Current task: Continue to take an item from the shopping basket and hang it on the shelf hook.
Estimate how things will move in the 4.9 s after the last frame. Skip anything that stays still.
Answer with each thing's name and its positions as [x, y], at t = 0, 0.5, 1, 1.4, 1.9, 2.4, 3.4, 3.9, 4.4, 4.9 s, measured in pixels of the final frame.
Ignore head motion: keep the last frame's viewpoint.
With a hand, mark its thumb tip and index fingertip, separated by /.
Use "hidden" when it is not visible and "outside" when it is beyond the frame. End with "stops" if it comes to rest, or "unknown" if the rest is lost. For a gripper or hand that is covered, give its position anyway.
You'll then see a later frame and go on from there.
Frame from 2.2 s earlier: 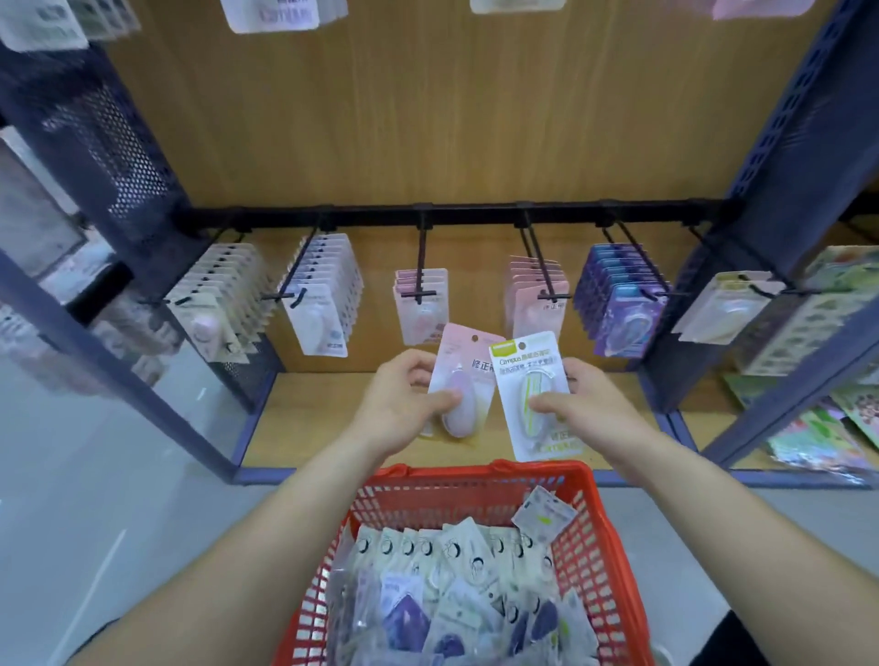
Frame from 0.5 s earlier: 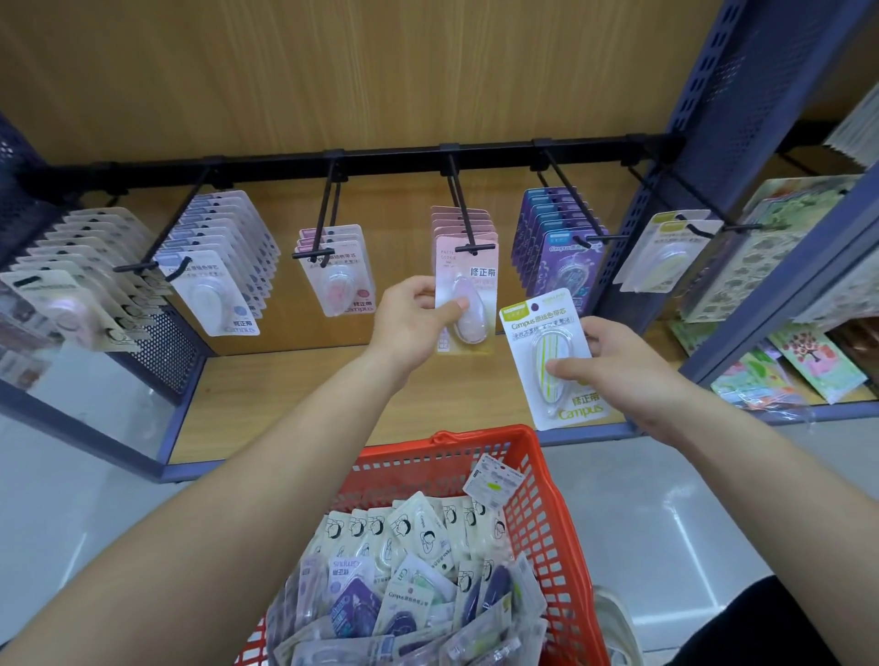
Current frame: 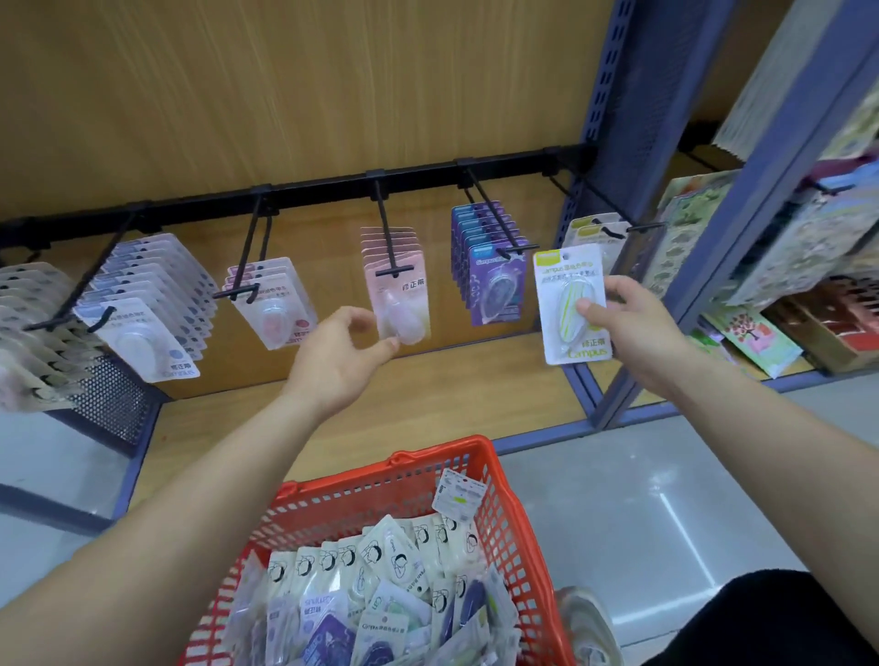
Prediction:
white and yellow correction tape pack: [571, 303] [617, 284] [595, 263] stops
cream cartoon pack with white correction tape: [391, 553] [391, 553] [391, 553] [391, 553] [391, 553] [392, 548] [367, 553] [387, 547] [328, 550] [190, 596]
cream cartoon pack with white correction tape: hidden hidden hidden hidden [417, 544] [417, 544] [405, 548] [413, 545] [357, 554] [299, 544]
cream cartoon pack with white correction tape: hidden hidden hidden hidden hidden hidden [336, 555] [365, 551] [303, 562] [174, 627]
left hand: [399, 339]/[375, 319] [449, 362]/[448, 353] [438, 389]/[432, 376] [343, 591]/[332, 566] [352, 588]/[335, 562] [407, 552]/[384, 553] [375, 570]/[353, 551] [392, 568]/[387, 556] [332, 567]/[328, 553] [199, 608]/[212, 562]
right hand: [576, 301]/[577, 292] [632, 277]/[622, 268] [570, 336]/[595, 324] [431, 514]/[440, 495] [409, 552]/[435, 513] [437, 543]/[445, 517] [408, 553]/[411, 512] [410, 547]/[404, 528] [370, 564]/[379, 533] [323, 535]/[325, 517]

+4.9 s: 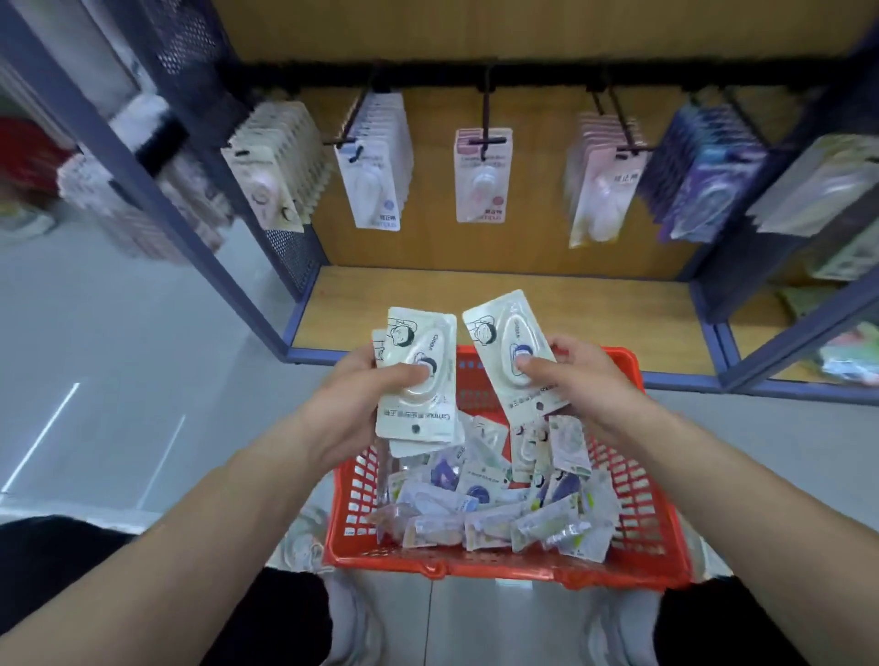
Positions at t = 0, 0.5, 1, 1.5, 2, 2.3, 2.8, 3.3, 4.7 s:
cream cartoon pack with white correction tape: [418, 373] [458, 354] [460, 337] [460, 336] [462, 354] [467, 352] [484, 352] [487, 348] [439, 257]
cream cartoon pack with white correction tape: [515, 356] [522, 356] [503, 329] [502, 316] [487, 326] [491, 323] [502, 319] [522, 320] [509, 253]
cream cartoon pack with white correction tape: [398, 394] [431, 357] [442, 341] [454, 356] [456, 377] [464, 375] [474, 374] [464, 365] [421, 284]
left hand: [427, 382]/[426, 360] [487, 360]/[468, 324] [480, 339]/[462, 308] [486, 310]/[442, 318] [467, 342]/[447, 333] [475, 340]/[447, 310] [474, 346]/[461, 325] [471, 358]/[459, 321] [443, 253]/[428, 237]
right hand: [516, 364]/[516, 353] [524, 372]/[521, 353] [493, 349]/[487, 339] [504, 350]/[521, 309] [492, 333]/[511, 308] [500, 321]/[531, 306] [510, 317]/[543, 304] [546, 299]/[547, 282] [494, 250]/[500, 229]

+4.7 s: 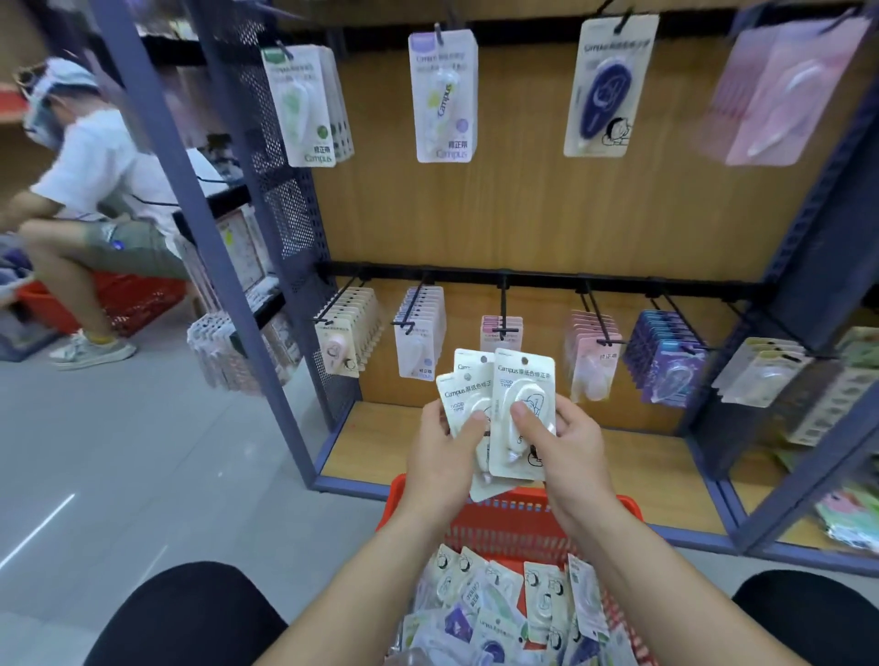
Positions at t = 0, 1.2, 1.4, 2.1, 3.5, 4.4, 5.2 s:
cream cartoon pack with white correction tape: [474, 412] [800, 186] [817, 172] [817, 152] outside outside hidden
cream cartoon pack with white correction tape: [522, 413] outside outside outside outside hidden hidden
cream cartoon pack with white correction tape: [460, 430] [786, 166] [806, 152] [804, 135] outside outside outside
left hand: [478, 410]/[467, 398] [813, 182]/[764, 159] [827, 168]/[779, 145] [834, 139]/[779, 123] outside/[857, 117] outside [685, 389]/[667, 362]
right hand: [512, 410]/[515, 396] outside outside outside outside outside [757, 356]/[770, 347]

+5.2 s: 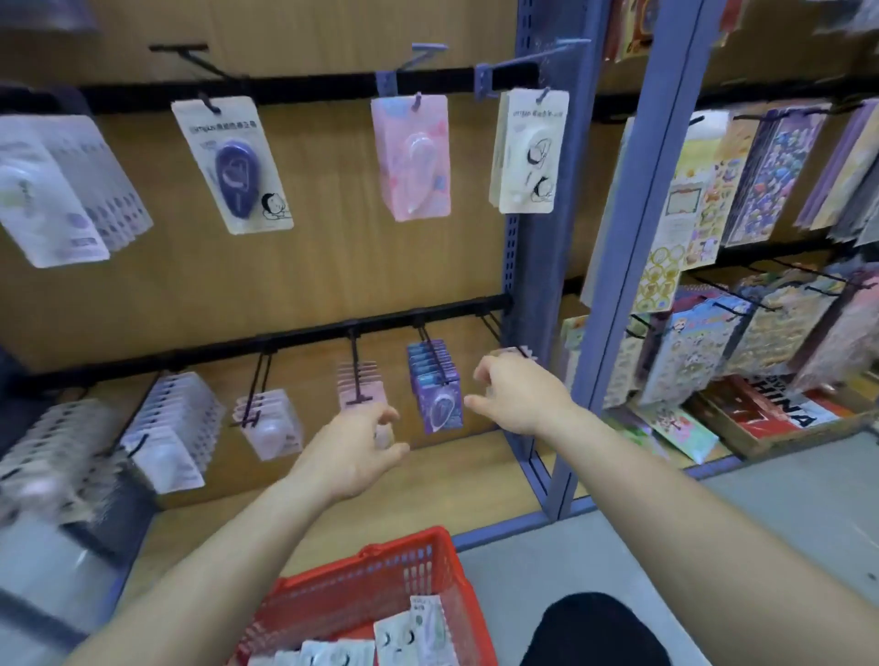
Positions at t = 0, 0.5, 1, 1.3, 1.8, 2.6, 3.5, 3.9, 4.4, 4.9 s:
white and green correction tape pack: hidden outside outside outside [359, 633] [354, 642] [362, 654] [360, 664] [373, 651] [376, 629]
left hand: [409, 448]/[398, 419] outside outside outside outside outside outside outside/[275, 655] outside/[284, 654] outside
right hand: [461, 396]/[477, 379] [392, 631]/[405, 590] outside outside [352, 662]/[358, 638] outside/[344, 654] [347, 655]/[347, 645] outside outside/[360, 648] outside/[365, 628]

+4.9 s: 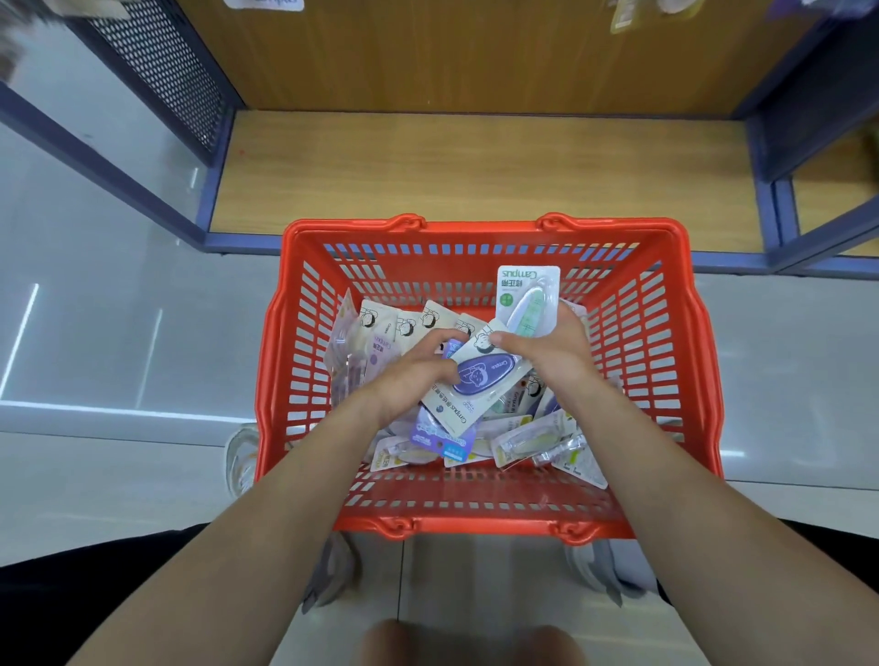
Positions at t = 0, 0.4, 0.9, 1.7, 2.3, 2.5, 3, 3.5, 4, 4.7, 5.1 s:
purple correction tape pack: [442, 419] [425, 413] [440, 409] [399, 411] [414, 412] [427, 413] [423, 392] [449, 359] [469, 316] [412, 261] [338, 74]
cream cartoon pack with navy correction tape: [481, 373] [442, 362] [432, 350] [454, 349] [465, 355] [471, 357] [478, 372] [479, 377] [463, 352] [425, 295] [324, 220]
white and green correction tape pack: [526, 313] [536, 318] [466, 341] [467, 387] [472, 397] [480, 397] [479, 407] [479, 411] [479, 364] [461, 316] [444, 222]
left hand: [459, 376]/[471, 341] [451, 352]/[431, 324] [460, 341]/[453, 320] [462, 377]/[460, 332] [462, 373]/[448, 346] [470, 367]/[450, 344] [452, 397]/[431, 368] [463, 379]/[456, 351] [460, 345]/[447, 332] [443, 300]/[431, 268] [389, 208]/[352, 159]
right hand: [487, 338]/[514, 307] [527, 309]/[526, 297] [467, 336]/[474, 338] [472, 385]/[471, 302] [467, 386]/[472, 342] [475, 384]/[482, 349] [479, 407]/[482, 358] [469, 419]/[470, 368] [474, 371]/[471, 345] [471, 311]/[474, 287] [456, 215]/[475, 168]

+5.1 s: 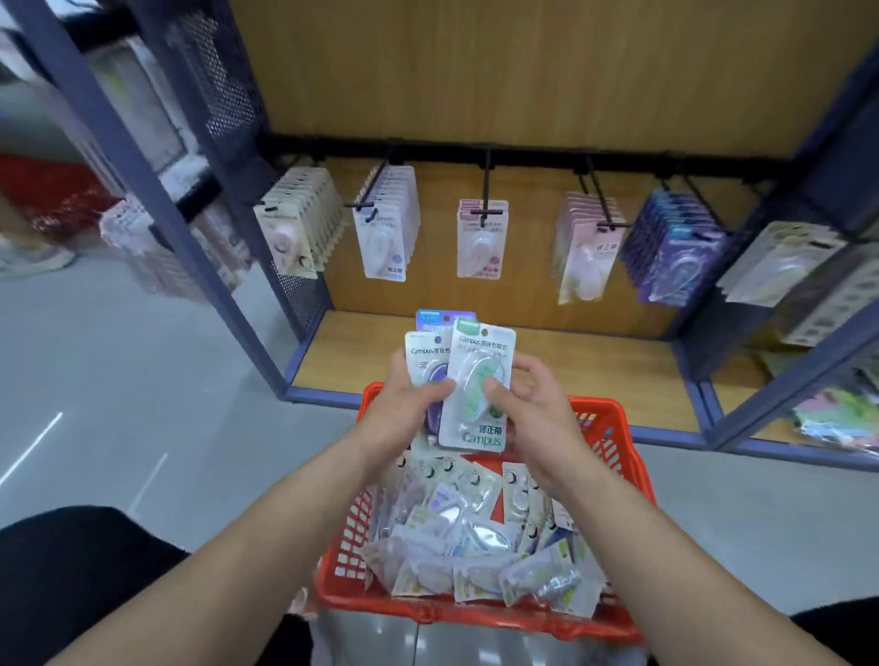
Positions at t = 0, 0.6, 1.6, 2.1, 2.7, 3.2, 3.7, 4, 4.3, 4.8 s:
purple correction tape pack: [442, 330] hidden outside outside [43, 41] [202, 29] [446, 11] outside outside [537, 50]
cream cartoon pack with navy correction tape: [431, 380] [513, 295] [351, 56] outside outside [252, 24] outside outside outside outside
white and green correction tape pack: [477, 386] [579, 295] [484, 67] outside outside outside stops
left hand: [454, 378]/[437, 356] [539, 264]/[507, 276] [389, 106]/[338, 34] [112, 13]/outside [96, 10]/outside [255, 47]/[219, 40] [444, 37]/[420, 2] outside outside [532, 70]/[510, 49]
right hand: [483, 383]/[491, 364] [598, 288]/[582, 286] [476, 123]/[507, 20] outside outside [285, 37]/[301, 42] outside outside outside [611, 10]/[603, 25]

